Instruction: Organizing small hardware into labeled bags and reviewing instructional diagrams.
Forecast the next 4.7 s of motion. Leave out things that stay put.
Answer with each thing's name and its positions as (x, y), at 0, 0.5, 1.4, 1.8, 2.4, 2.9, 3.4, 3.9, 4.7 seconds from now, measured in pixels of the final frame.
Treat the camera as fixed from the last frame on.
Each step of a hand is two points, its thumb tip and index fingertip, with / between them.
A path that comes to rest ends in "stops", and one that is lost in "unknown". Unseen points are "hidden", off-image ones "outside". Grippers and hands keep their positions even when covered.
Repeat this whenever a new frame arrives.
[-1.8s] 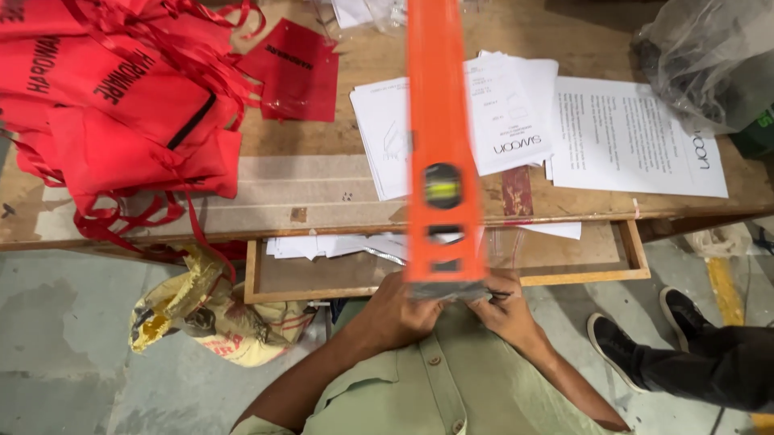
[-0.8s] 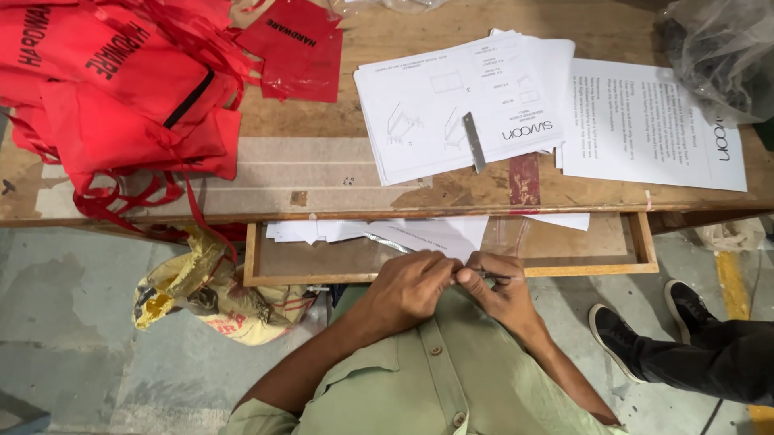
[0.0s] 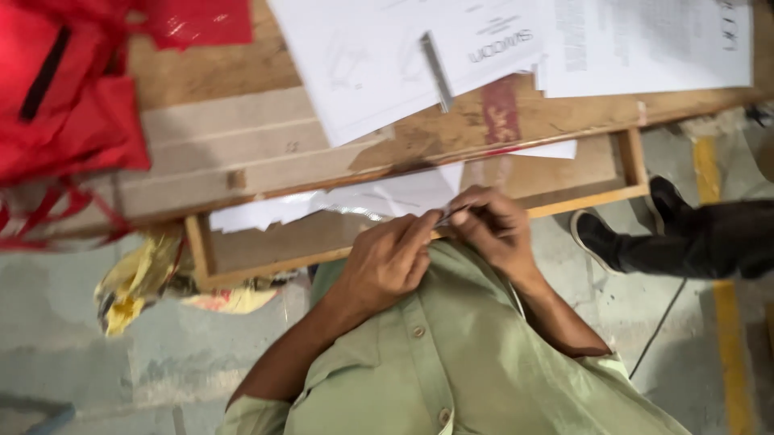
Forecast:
slim pen: (466, 211) (452, 255) (454, 264) (454, 268) (495, 217) (495, 219) (488, 208) (606, 189) (628, 203)
small white paper slip: (547, 151) (547, 151) (547, 151) (547, 151) (547, 151) (547, 151) (547, 151) (547, 151) (561, 175)
left hand: (425, 249)/(440, 209) (422, 267)/(439, 260) (447, 252)/(436, 240) (456, 273)/(427, 271) (454, 249)/(430, 195) (441, 225)/(442, 211) (422, 229)/(425, 215) (465, 235)/(465, 213) (571, 248)/(561, 205)
right hand: (465, 211)/(465, 204) (464, 250)/(468, 247) (449, 240)/(462, 247) (461, 264)/(452, 274) (550, 203)/(522, 234) (500, 229)/(489, 221) (463, 213)/(452, 199) (576, 179)/(575, 174) (598, 190)/(600, 179)

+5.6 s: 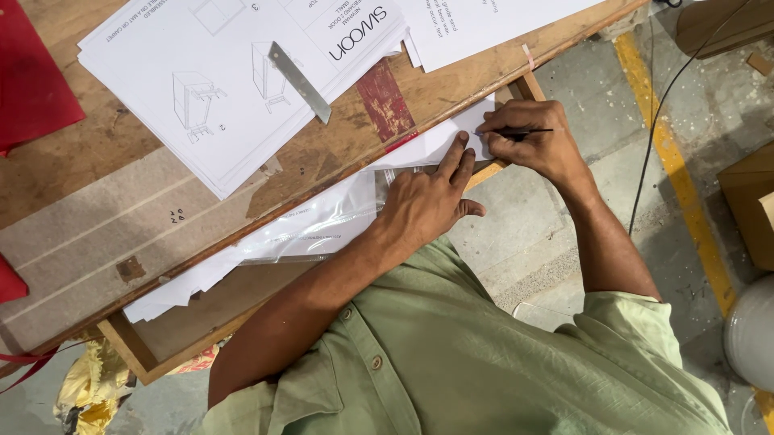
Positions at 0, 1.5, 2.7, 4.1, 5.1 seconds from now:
slim pen: (518, 130) (547, 143) (465, 164) (477, 149) hidden
blue pen cap: hidden (436, 164) (452, 175) (463, 168) hidden
wooden drawer: (327, 232) (327, 232) (327, 232) (358, 216) hidden
small white paper slip: (441, 141) (475, 125) (475, 125) (475, 125) hidden
metal cutter blade: (300, 82) (300, 82) (300, 82) (300, 82) (340, 68)
left hand: (484, 213)/(465, 155) (443, 183)/(447, 125) (444, 200)/(443, 108) (373, 256)/(361, 226) (313, 198)/(298, 179)
right hand: (489, 138)/(485, 127) (513, 145)/(506, 138) (473, 157)/(470, 160) (477, 144)/(479, 131) (331, 118)/(341, 63)

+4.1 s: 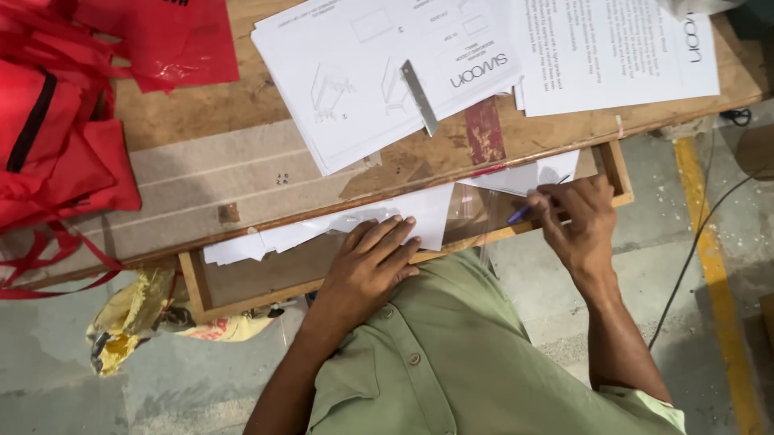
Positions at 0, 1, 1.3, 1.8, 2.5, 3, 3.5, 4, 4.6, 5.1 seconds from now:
metal cutter blade: (418, 97) (430, 108) (425, 107) (410, 71) (391, 113) (439, 101) (403, 112) (362, 163) outside outside
left hand: (415, 272)/(413, 241) (380, 202)/(373, 182) (377, 203)/(371, 181) (377, 208)/(373, 183) (376, 206)/(372, 179) (376, 209)/(371, 182) stops
right hand: (537, 198)/(542, 187) (420, 139)/(446, 96) (440, 136)/(442, 113) (438, 90)/(438, 83) (410, 141)/(406, 112) (430, 132)/(423, 125) (428, 134)/(417, 117) (405, 148)/(389, 147) outside outside

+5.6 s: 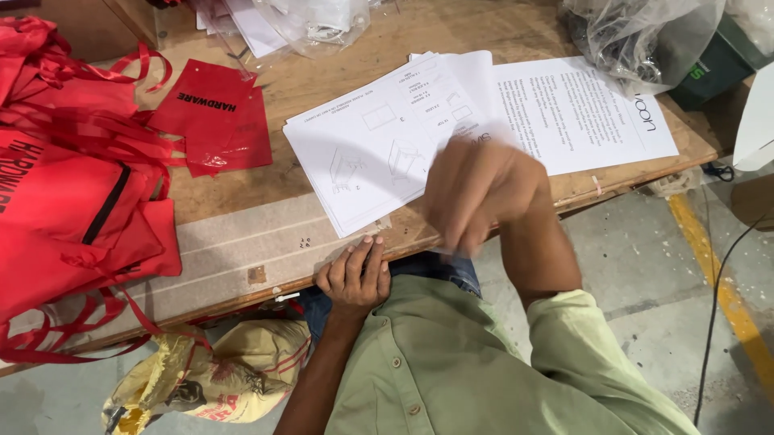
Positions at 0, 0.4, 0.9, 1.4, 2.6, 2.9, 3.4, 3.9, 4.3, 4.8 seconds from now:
metal cutter blade: (559, 69) (478, 50) hidden hidden hidden hidden hidden hidden hidden hidden
stack of Swoon assembly diagram sheets: (389, 143) (389, 143) (389, 143) (389, 143) (379, 147) (380, 137) (364, 129) (311, 155) stops
white sheets with printed parts table: (475, 75) (475, 75) (475, 75) (475, 75) (475, 75) (475, 75) (475, 75) (475, 75) (431, 123) (464, 113)
left hand: (382, 261)/(377, 237) (381, 258)/(376, 236) (390, 258)/(385, 238) (378, 254)/(376, 233) (366, 224)/(342, 193) (365, 225)/(341, 195) (369, 223)/(328, 185) (330, 209)/(338, 182) (333, 215)/(340, 187) (328, 216)/(336, 187)
right hand: (462, 218)/(455, 238) (478, 39)/(458, 49) unknown

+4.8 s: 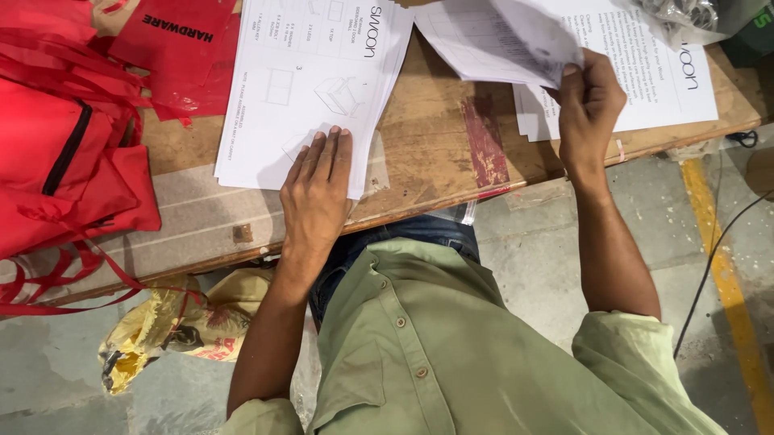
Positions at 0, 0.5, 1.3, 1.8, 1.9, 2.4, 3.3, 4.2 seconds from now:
white sheets with printed parts table: (498, 42) (580, 46) (489, 132) (452, 126) (450, 132) (454, 196) (581, 235) hidden
left hand: (334, 165)/(342, 132) (361, 188)/(350, 138) (404, 156)/(399, 164) (378, 165)/(388, 150) (375, 166)/(386, 153) (384, 207)/(402, 220) (436, 225)/(460, 212) (482, 235)/(476, 225)
right hand: (572, 66)/(563, 58) (638, 63)/(630, 63) (592, 89)/(575, 51) (538, 118)/(522, 59) (530, 131)/(519, 102) (567, 148)/(553, 122) (534, 236)/(531, 225) (653, 134)/(660, 132)

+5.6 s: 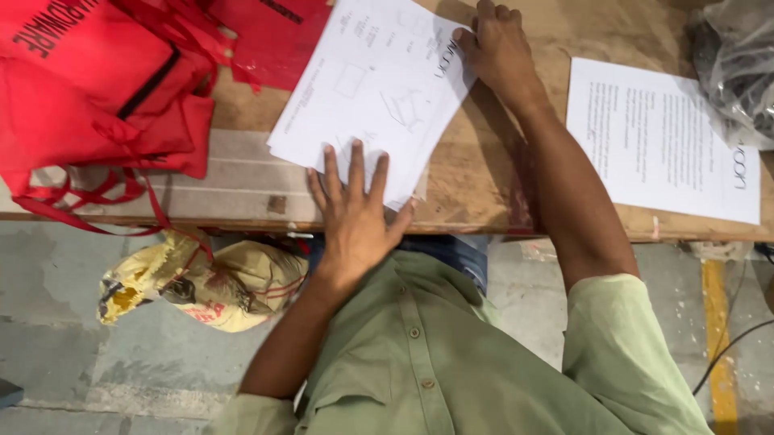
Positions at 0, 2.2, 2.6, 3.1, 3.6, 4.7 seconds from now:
stack of Swoon assembly diagram sheets: (377, 97) (430, 63) (442, 50) (435, 54) (436, 59) (409, 130)
left hand: (408, 203)/(380, 154) (326, 78)/(310, 59) (330, 71)/(305, 41) (323, 67)/(291, 41) (319, 70)/(293, 48) (350, 136)/(332, 118)

